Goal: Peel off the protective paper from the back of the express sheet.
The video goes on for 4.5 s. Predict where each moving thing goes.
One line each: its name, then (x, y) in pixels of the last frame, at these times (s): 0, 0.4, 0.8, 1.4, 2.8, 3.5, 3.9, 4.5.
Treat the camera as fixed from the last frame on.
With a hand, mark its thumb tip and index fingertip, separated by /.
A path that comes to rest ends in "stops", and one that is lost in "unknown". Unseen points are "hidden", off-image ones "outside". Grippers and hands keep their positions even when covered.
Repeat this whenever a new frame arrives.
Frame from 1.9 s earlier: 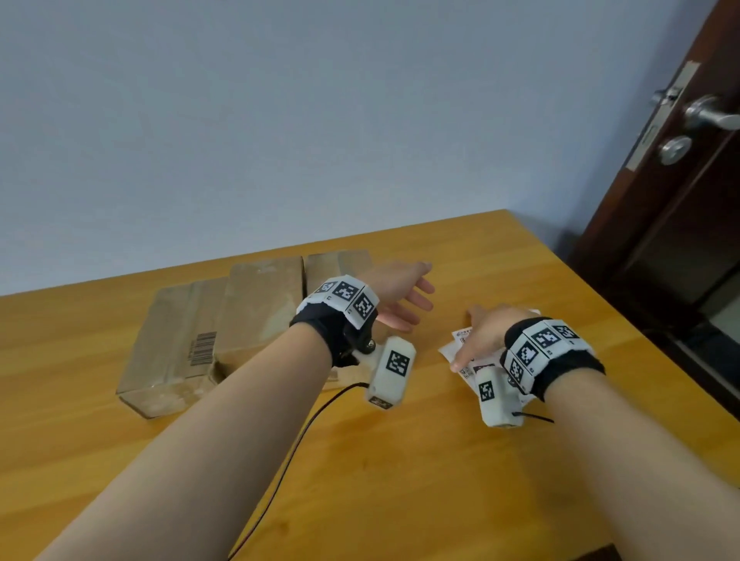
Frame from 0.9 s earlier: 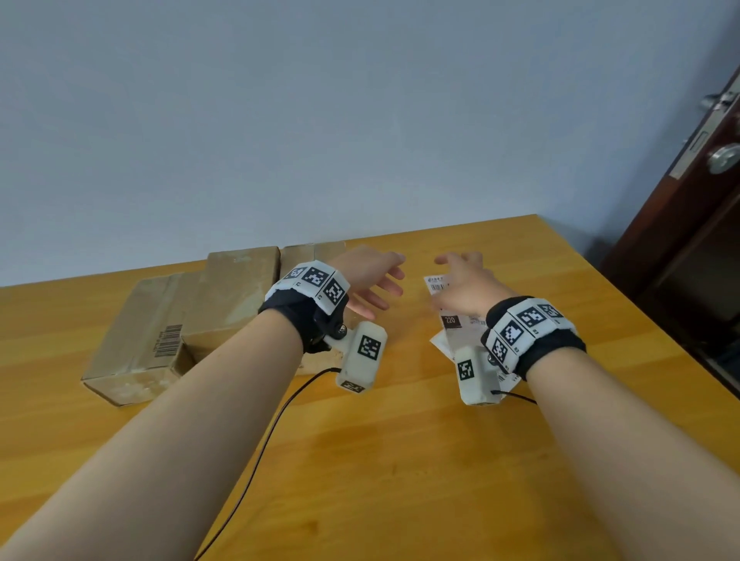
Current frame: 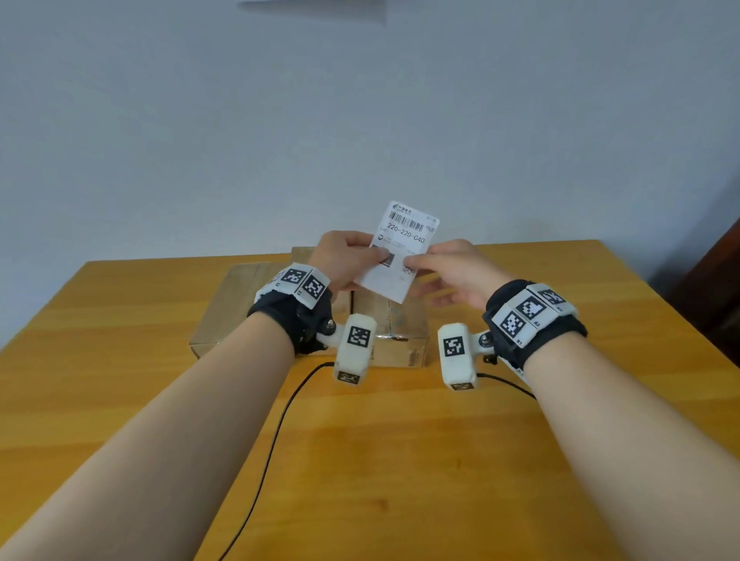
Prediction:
white express sheet marked 220: (398, 250) (396, 282) (392, 293) (375, 296) (366, 238) (370, 232) (380, 246) (387, 248)
tall cardboard box with glossy tape: (308, 257) (320, 292) (291, 293) (253, 297) (256, 284) stops
flat cardboard box with barcode: (231, 307) (231, 307) (199, 315) (155, 317) (167, 316) stops
left hand: (385, 250)/(382, 245) (355, 291)/(325, 253) (326, 291)/(299, 268) (284, 301)/(276, 282) (378, 251)/(383, 250) (379, 254)/(381, 244) (374, 253)/(380, 241) (388, 257)/(392, 254)
right hand: (406, 262)/(405, 260) (407, 282)/(413, 282) (399, 296)/(412, 302) (382, 301)/(394, 305) (384, 252)/(383, 260) (386, 252)/(383, 250) (386, 255)/(383, 245) (393, 255)/(394, 237)

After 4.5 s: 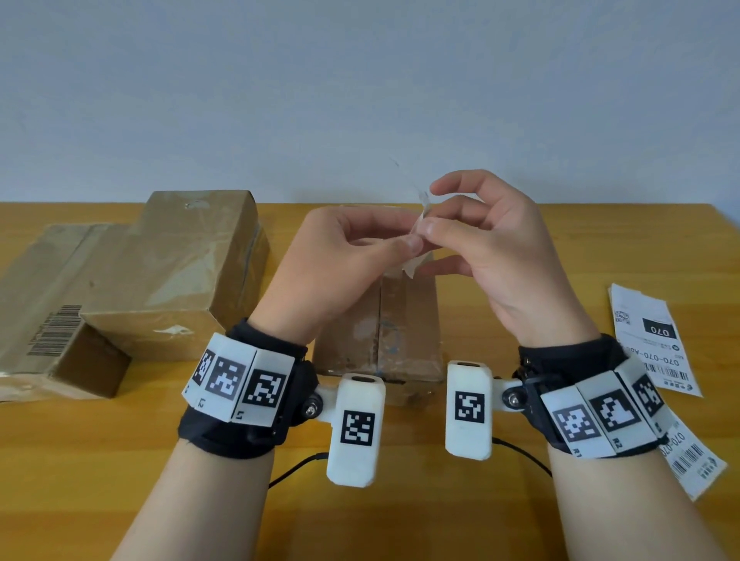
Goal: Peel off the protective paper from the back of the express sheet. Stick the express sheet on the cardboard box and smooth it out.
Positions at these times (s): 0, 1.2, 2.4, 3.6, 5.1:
white express sheet marked 220: (419, 220) (376, 193) (347, 185) (330, 192) (410, 188)
translucent protective backing paper: hidden (412, 230) (442, 199) (520, 176) (571, 256)
left hand: (418, 234)/(425, 227) (400, 211)/(399, 214) (312, 174)/(335, 191) (292, 171)/(310, 185) (413, 231)/(417, 230)
right hand: (426, 228)/(430, 196) (420, 219)/(415, 222) (479, 186)/(464, 189) (541, 214)/(526, 194) (433, 181)/(420, 205)

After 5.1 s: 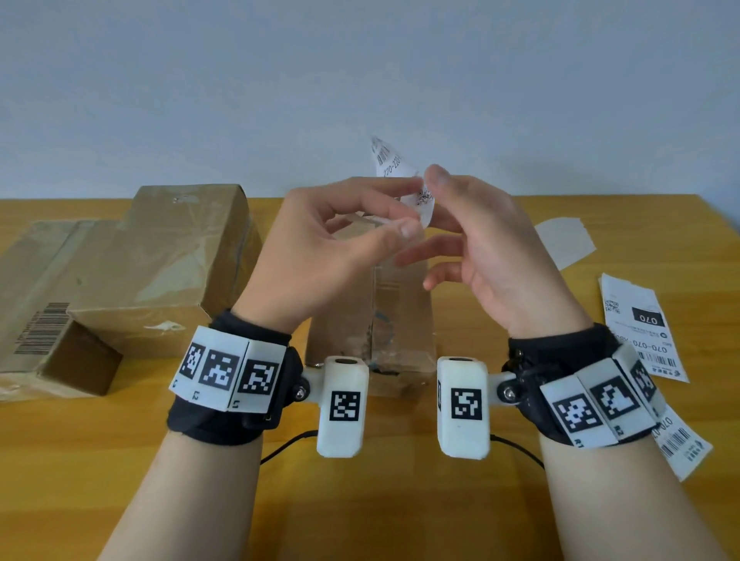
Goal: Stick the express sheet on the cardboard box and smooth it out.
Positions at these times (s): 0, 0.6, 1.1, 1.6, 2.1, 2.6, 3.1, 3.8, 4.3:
white express sheet marked 220: (401, 179) (392, 195) (385, 242) (388, 242) (384, 248) (382, 261) stops
left hand: (405, 222)/(409, 222) (330, 217)/(342, 209) (342, 225)/(346, 259) (347, 241)/(364, 233) (360, 276)/(366, 235) (362, 286)/(361, 250) (368, 290)/(360, 248) (369, 294)/(363, 253) (369, 292)/(366, 257)
right hand: (425, 172)/(411, 196) (422, 215)/(411, 219) (422, 257)/(413, 260) (422, 262)/(415, 248) (419, 275)/(404, 251) (413, 283)/(402, 254) (410, 281)/(404, 256) (410, 282)/(405, 258) (405, 285)/(404, 260)

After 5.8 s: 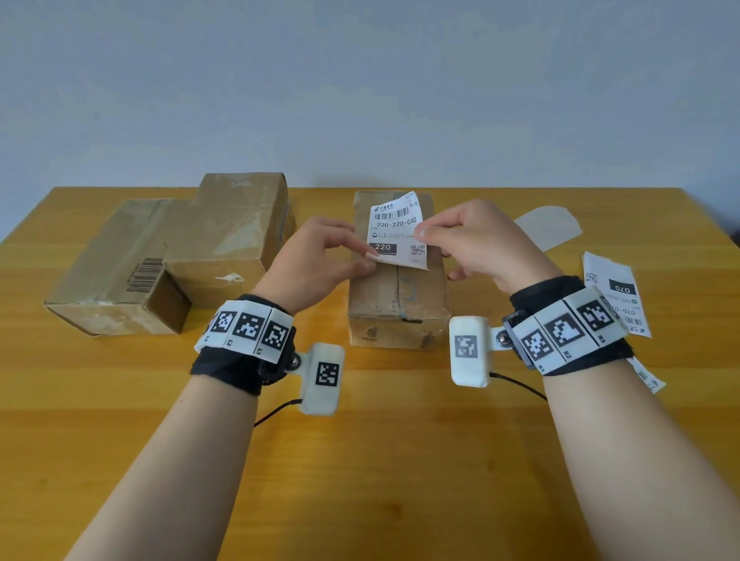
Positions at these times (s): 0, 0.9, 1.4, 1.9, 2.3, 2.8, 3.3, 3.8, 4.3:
white express sheet marked 220: (397, 232) (396, 227) (397, 234) (397, 237) (397, 239) (395, 208) (399, 192) (414, 194) (410, 193)
narrow cardboard box with taped seam: (398, 274) (398, 274) (398, 274) (398, 274) (396, 277) (393, 221) (392, 188) (410, 187) (403, 185)
left hand: (374, 262)/(376, 253) (377, 259)/(379, 251) (371, 270)/(377, 262) (373, 271)/(378, 266) (378, 252)/(358, 256) (379, 218)/(347, 197) (391, 178)/(334, 150) (398, 177)/(364, 144) (394, 178)/(361, 145)
right hand: (418, 229)/(410, 231) (422, 224)/(412, 225) (423, 227)/(412, 229) (417, 239)/(413, 229) (416, 244)/(410, 235) (422, 218)/(419, 199) (396, 182)/(441, 139) (399, 196)/(433, 154) (410, 171)/(420, 154)

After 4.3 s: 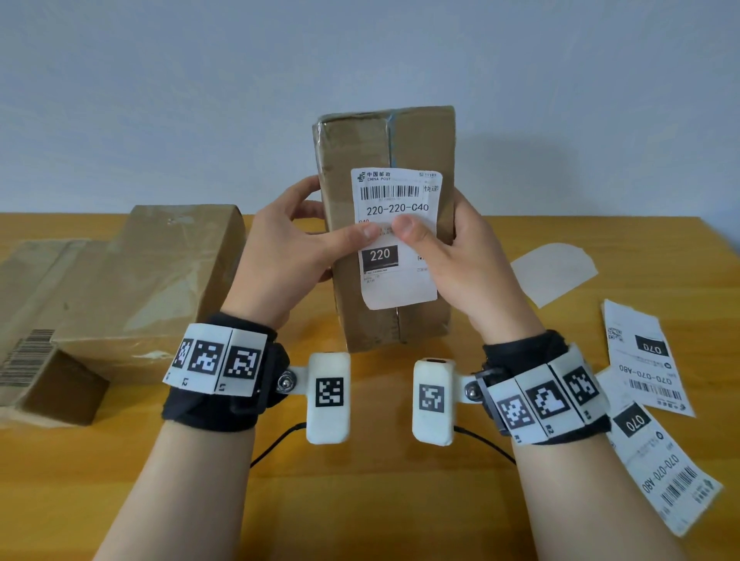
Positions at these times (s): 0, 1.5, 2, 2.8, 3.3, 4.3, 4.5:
white express sheet marked 220: (397, 238) (458, 248) (402, 219) (416, 228) (429, 240) (417, 231) (401, 200)
narrow cardboard box with taped seam: (387, 228) (427, 206) (369, 191) (408, 203) (414, 208) (392, 198) (367, 181)
left hand: (374, 222)/(333, 174) (423, 263)/(361, 185) (393, 225)/(312, 151) (412, 230)/(368, 151) (408, 240)/(371, 156) (401, 224)/(340, 133) (382, 201)/(308, 143)
right hand: (396, 212)/(409, 188) (557, 166)/(521, 205) (443, 173)/(412, 235) (478, 153)/(417, 258) (526, 150)/(435, 222) (572, 156)/(516, 176) (510, 157)/(475, 194)

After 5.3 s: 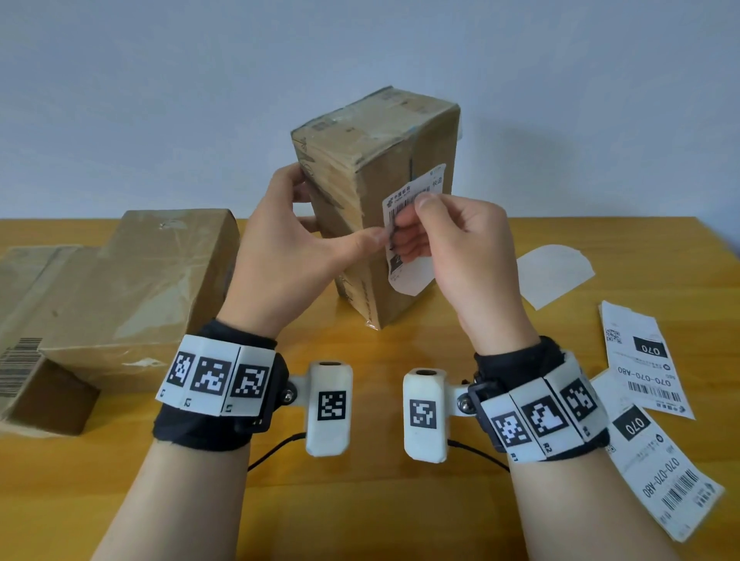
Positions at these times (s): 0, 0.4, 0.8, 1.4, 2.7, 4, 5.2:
white express sheet marked 220: (410, 229) (409, 244) (410, 255) (420, 250) (392, 221) (389, 204) (429, 226)
narrow cardboard box with taped seam: (377, 202) (383, 207) (388, 207) (398, 221) (364, 217) (385, 201) (425, 206)
left hand: (387, 224)/(325, 168) (384, 235)/(332, 163) (396, 237)/(345, 168) (395, 231)/(346, 180) (347, 216)/(332, 192) (308, 167)/(282, 198) (403, 266)/(362, 201)
right hand: (424, 199)/(397, 226) (418, 192)/(389, 219) (413, 184)/(384, 211) (471, 178)/(459, 210) (438, 240)/(438, 268) (460, 191)/(497, 168) (437, 180)/(534, 139)

